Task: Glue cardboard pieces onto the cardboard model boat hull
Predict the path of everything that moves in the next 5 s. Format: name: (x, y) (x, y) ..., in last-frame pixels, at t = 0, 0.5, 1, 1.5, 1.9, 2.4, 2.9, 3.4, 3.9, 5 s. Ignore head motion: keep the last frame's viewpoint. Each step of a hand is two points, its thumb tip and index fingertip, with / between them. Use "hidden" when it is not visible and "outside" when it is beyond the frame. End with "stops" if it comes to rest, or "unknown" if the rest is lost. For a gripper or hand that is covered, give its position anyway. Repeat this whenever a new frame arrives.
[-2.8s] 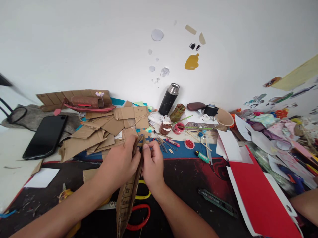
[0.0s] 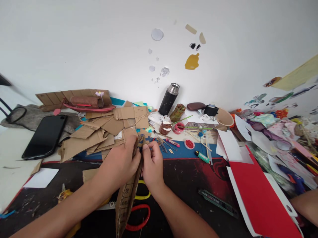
cardboard model boat hull: (128, 187) (128, 187) (128, 187) (127, 186) (126, 185) (126, 185) (126, 185) (128, 182) (133, 180) (133, 177)
left hand: (136, 149)/(138, 146) (136, 148)/(137, 146) (135, 149)/(138, 145) (134, 148)/(137, 144) (134, 147)/(136, 142) (134, 147)/(135, 141) (134, 147)/(135, 140) (139, 143)/(137, 137) (136, 131)/(133, 144) (140, 134)/(134, 147)
right hand: (144, 144)/(145, 153) (145, 144)/(145, 153) (144, 144)/(144, 152) (143, 143)/(142, 151) (140, 144)/(142, 149) (140, 144)/(142, 150) (139, 145)/(141, 149) (139, 143)/(140, 149) (140, 144)/(139, 151) (131, 151)/(131, 156)

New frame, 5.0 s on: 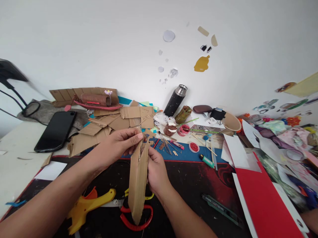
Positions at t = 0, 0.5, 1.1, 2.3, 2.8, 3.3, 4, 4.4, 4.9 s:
cardboard model boat hull: (139, 177) (138, 177) (139, 176) (130, 178) (127, 182) (118, 180) (117, 186) stops
left hand: (148, 134)/(141, 147) (149, 136)/(140, 145) (141, 125)/(141, 136) (141, 139)/(138, 138) (141, 142)/(144, 139) (138, 142)/(141, 140) (138, 151)/(140, 153) (137, 151)/(140, 150) (136, 152)/(139, 149)
right hand: (137, 150)/(136, 156) (137, 149)/(134, 156) (140, 147)/(138, 155) (149, 143)/(146, 150) (149, 144)/(146, 151) (150, 143)/(146, 150) (155, 141)/(149, 147) stops

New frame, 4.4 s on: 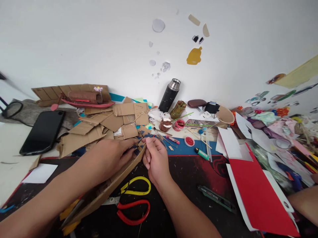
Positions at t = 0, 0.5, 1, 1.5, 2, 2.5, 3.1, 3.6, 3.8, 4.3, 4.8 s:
cardboard model boat hull: (109, 185) (110, 185) (109, 186) (110, 184) (100, 172) (88, 157) (88, 154) (76, 144) (71, 143) (62, 141) (60, 138)
right hand: (147, 135)/(143, 143) (146, 136)/(144, 144) (153, 133)/(142, 139) (150, 134)/(141, 142) (151, 133)/(147, 143) (148, 135)/(148, 153) (129, 148)/(134, 158) (101, 174)/(121, 186) (92, 185)/(103, 192) (94, 190)/(90, 198) (88, 186)/(112, 192)

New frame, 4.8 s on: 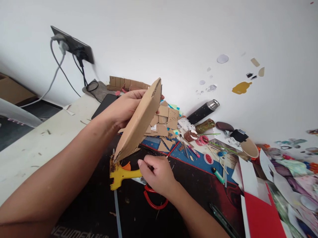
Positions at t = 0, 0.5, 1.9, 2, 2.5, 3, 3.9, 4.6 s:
cardboard model boat hull: (139, 120) (139, 119) (142, 134) (142, 135) (152, 140) stops
yellow hot glue gun: (120, 175) (120, 175) (186, 138) (191, 139) (190, 144) (191, 146) (189, 146) (187, 146)
right hand: (138, 160)/(153, 172) (117, 186)/(121, 164) (187, 142)/(174, 141) (192, 142)/(176, 141) (192, 146)/(175, 152) (191, 147)/(179, 163) (189, 147)/(181, 169) (186, 148)/(179, 169)

